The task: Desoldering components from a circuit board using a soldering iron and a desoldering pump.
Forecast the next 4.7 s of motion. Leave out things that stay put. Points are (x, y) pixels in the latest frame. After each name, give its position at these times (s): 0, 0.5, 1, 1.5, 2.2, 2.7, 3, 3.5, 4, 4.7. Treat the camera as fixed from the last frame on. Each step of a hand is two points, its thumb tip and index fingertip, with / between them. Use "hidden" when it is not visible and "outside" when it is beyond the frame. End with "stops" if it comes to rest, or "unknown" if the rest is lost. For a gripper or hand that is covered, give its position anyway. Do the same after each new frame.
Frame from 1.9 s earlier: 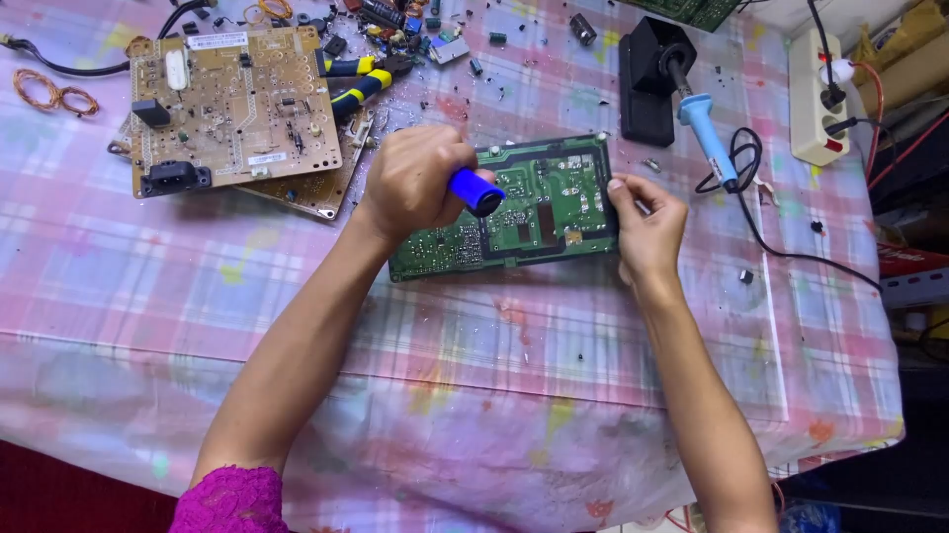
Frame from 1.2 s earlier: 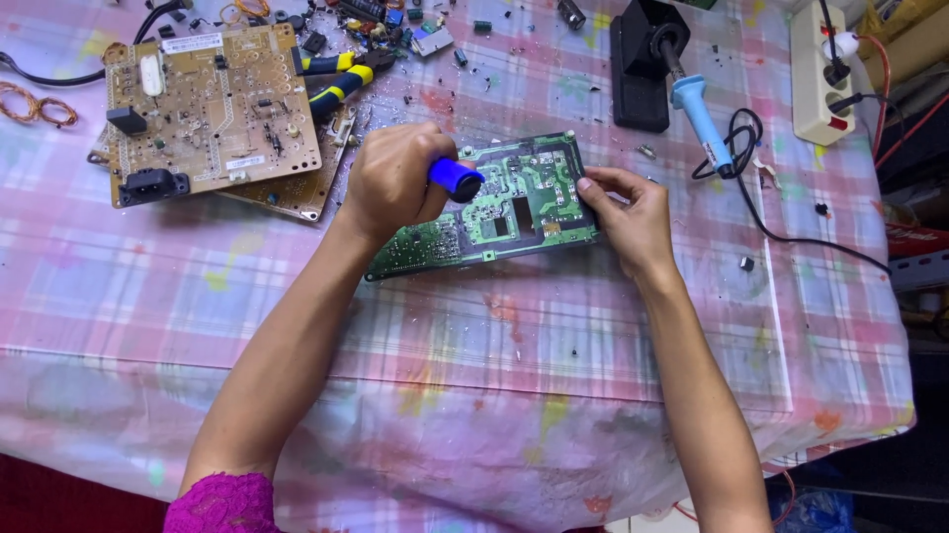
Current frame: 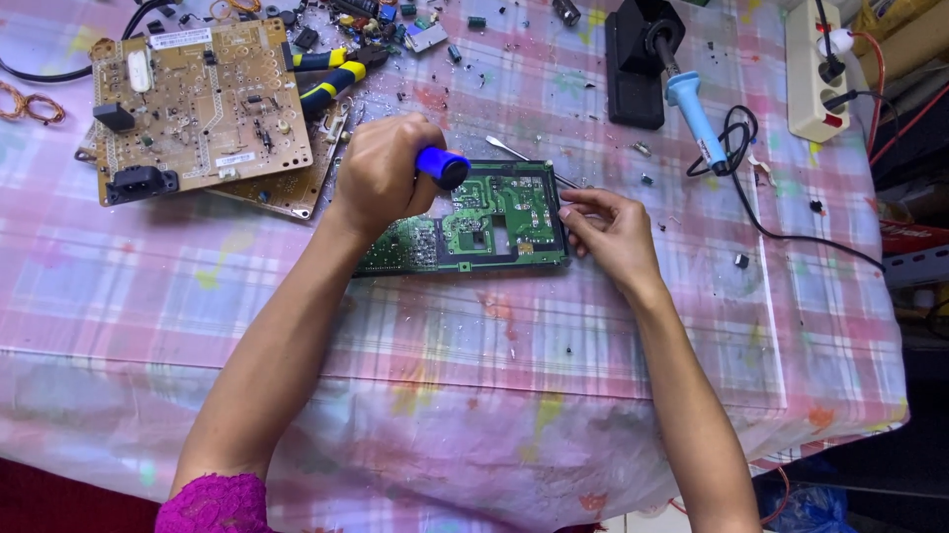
green circuit board: (460, 219) (454, 219) (469, 155) (460, 165) (457, 165) (458, 153) stops
blue desoldering pump: (437, 166) (432, 161) (254, 104) (290, 78) (403, 106) (421, 113) (427, 116) (449, 131) (429, 124) (418, 115)
yellow-handled screwdriver: (560, 179) (560, 179) (560, 179) (560, 179) (560, 179) (560, 179) (626, 176) (540, 159) (530, 121) (442, 66)
left hand: (433, 151)/(440, 148) (434, 151)/(439, 140) (279, 59)/(286, 68) (321, 53)/(315, 54) (439, 109)/(421, 91) (454, 118)/(444, 107) (468, 123)/(455, 106) (487, 145)/(471, 131) (463, 129)/(453, 114) (451, 117)/(442, 108)
right hand: (562, 213)/(563, 195) (520, 260)/(526, 258) (581, 152)/(583, 149) (547, 199)/(551, 198) (531, 216)/(520, 208) (565, 185)/(567, 165) (611, 222)/(616, 167) (570, 220)/(550, 199) (573, 204)/(552, 194) (557, 163)/(536, 167)

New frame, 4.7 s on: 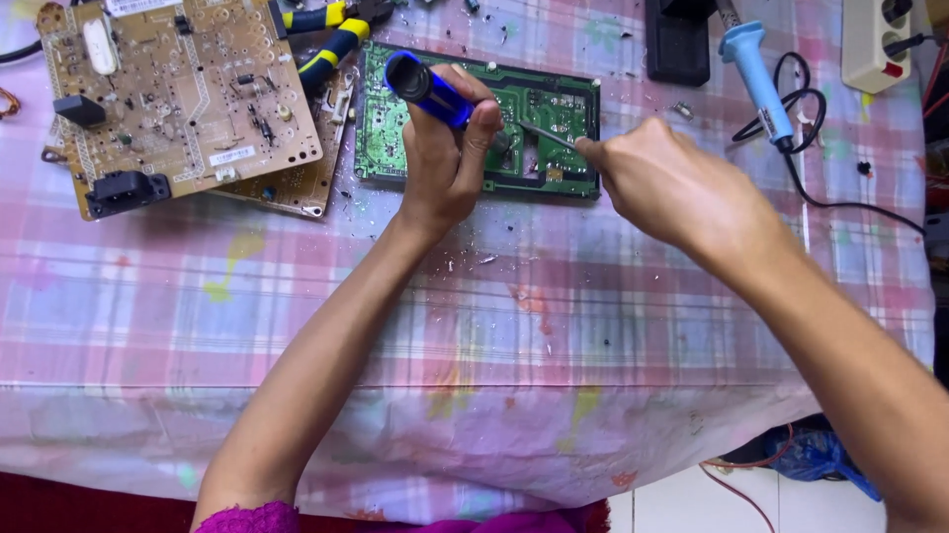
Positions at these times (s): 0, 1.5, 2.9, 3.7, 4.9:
green circuit board: (480, 123) (480, 123) (480, 123) (488, 145) (508, 163)
blue desoldering pump: (448, 104) (434, 104) (428, 98) (416, 34) (408, 47)
yellow-handled screwdriver: (575, 147) (570, 135) (614, 146) (616, 128) (616, 221)
left hand: (488, 105)/(476, 92) (471, 99)/(463, 93) (465, 90)/(455, 81) (452, 52)/(449, 52) (446, 44)/(437, 35)
right hand: (608, 151)/(576, 149) (597, 135)/(556, 138) (599, 140)/(576, 128) (629, 125)/(599, 114) (644, 220)/(589, 198)

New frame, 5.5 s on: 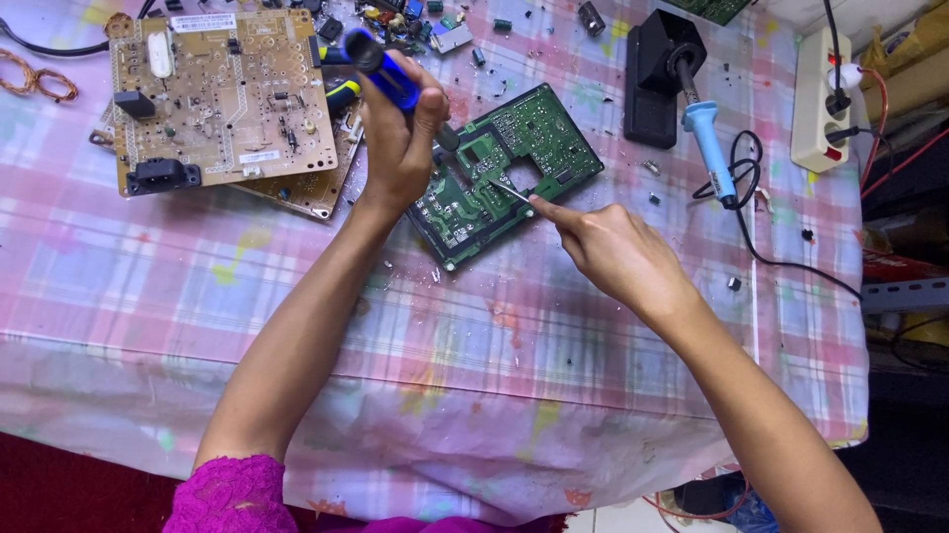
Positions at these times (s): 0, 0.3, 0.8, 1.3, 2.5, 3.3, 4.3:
blue desoldering pump: (400, 89) (404, 89) (410, 89) (410, 87) (413, 95) (417, 101) (369, 89)
yellow-handled screwdriver: (537, 204) (529, 202) (524, 189) (510, 182) (519, 184) (517, 178) (532, 225)
left hand: (432, 87)/(423, 76) (436, 88)/(426, 74) (443, 92)/(433, 82) (443, 93)/(436, 80) (446, 97)/(439, 89) (448, 99)/(437, 84) (401, 82)/(391, 67)
right hand: (567, 225)/(534, 200) (557, 224)/(524, 198) (589, 196)/(519, 179) (565, 183)/(504, 185) (570, 184)/(507, 183) (550, 175)/(509, 178) (551, 226)/(529, 187)

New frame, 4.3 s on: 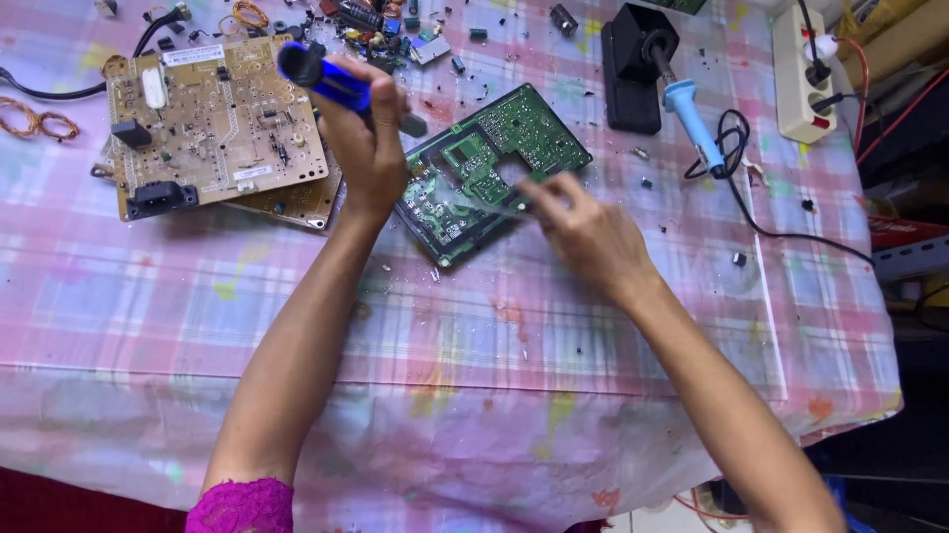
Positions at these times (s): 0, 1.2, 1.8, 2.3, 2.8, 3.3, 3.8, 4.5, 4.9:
blue desoldering pump: (350, 90) (383, 102) (387, 100) (347, 95) (347, 116) (364, 115) (401, 107) (409, 83) (425, 101)
yellow-handled screwdriver: (525, 216) (632, 173) (668, 204) stops
light blue soldering iron: (684, 107) (684, 107) (694, 105) (689, 119) (587, 173) (574, 198) (547, 225) (547, 227) (555, 220)
left hand: (380, 80)/(369, 68) (417, 92)/(398, 78) (416, 85)/(395, 67) (301, 82)/(355, 99) (289, 84)/(357, 129) (351, 88)/(334, 87) (406, 93)/(376, 105) (449, 98)/(402, 44) (462, 116)/(407, 84)
right hand: (544, 217)/(517, 177) (595, 192)/(598, 164) (683, 120)/(721, 110) (702, 132)/(708, 120) (614, 169)/(608, 168) (591, 202)/(587, 202) (545, 240)/(550, 233) (544, 243)/(548, 235) (560, 236)/(560, 227)

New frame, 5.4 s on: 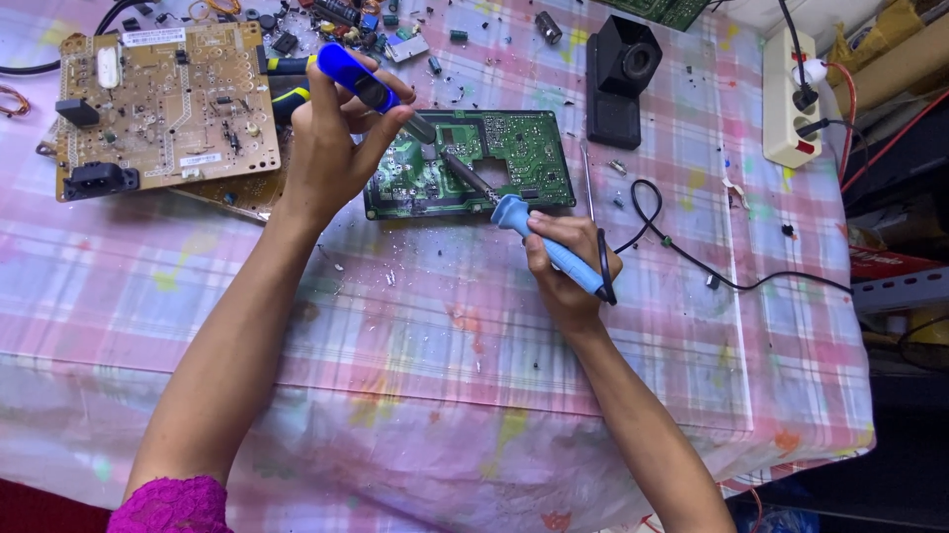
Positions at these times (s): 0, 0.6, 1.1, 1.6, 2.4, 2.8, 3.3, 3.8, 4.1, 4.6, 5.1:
blue desoldering pump: (377, 96) (376, 96) (381, 97) (411, 95) (358, 91) (356, 94) (359, 95) (346, 87) (341, 82) (354, 89) (365, 96)
light blue soldering iron: (520, 221) (517, 225) (519, 226) (536, 220) (533, 212) (531, 208) (554, 196) stops
left hand: (410, 111)/(367, 72) (407, 108)/(370, 71) (411, 109)/(374, 71) (442, 119)/(412, 80) (389, 97)/(353, 66) (388, 103)/(350, 73) (391, 107)/(351, 76) (380, 91)/(335, 67) (377, 89)/(330, 61) (386, 95)/(349, 61) (399, 105)/(363, 68)
right hand: (532, 234)/(534, 225) (529, 239)/(530, 231) (531, 238)/(532, 230) (550, 233)/(551, 225) (547, 225)/(545, 214) (549, 220)/(544, 209) (584, 199)/(576, 195) (584, 199)/(578, 194) (580, 199)/(575, 195) stops

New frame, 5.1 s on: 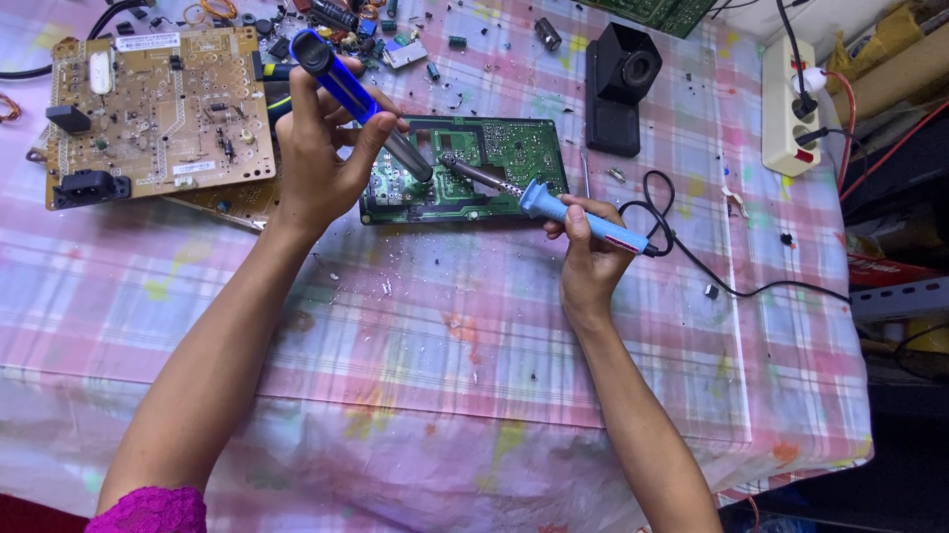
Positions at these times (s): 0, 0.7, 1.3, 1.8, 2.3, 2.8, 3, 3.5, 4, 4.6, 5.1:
blue desoldering pump: (359, 104) (280, 74) (271, 99) (279, 98) (317, 92) (350, 95) (356, 99) stops
light blue soldering iron: (547, 203) (528, 221) (554, 192) stops
left hand: (393, 113)/(357, 75) (292, 58)/(280, 23) (182, 80)/(276, 126) (265, 72)/(222, 68) (335, 104)/(280, 72) (373, 98)/(322, 32) (373, 100)/(345, 49) (379, 104)/(347, 50) stops
right hand: (574, 209)/(567, 203) (546, 233)/(545, 228) (591, 183)/(583, 199) (587, 188)/(581, 187) (586, 189)/(583, 189) (585, 197)/(578, 198) stops

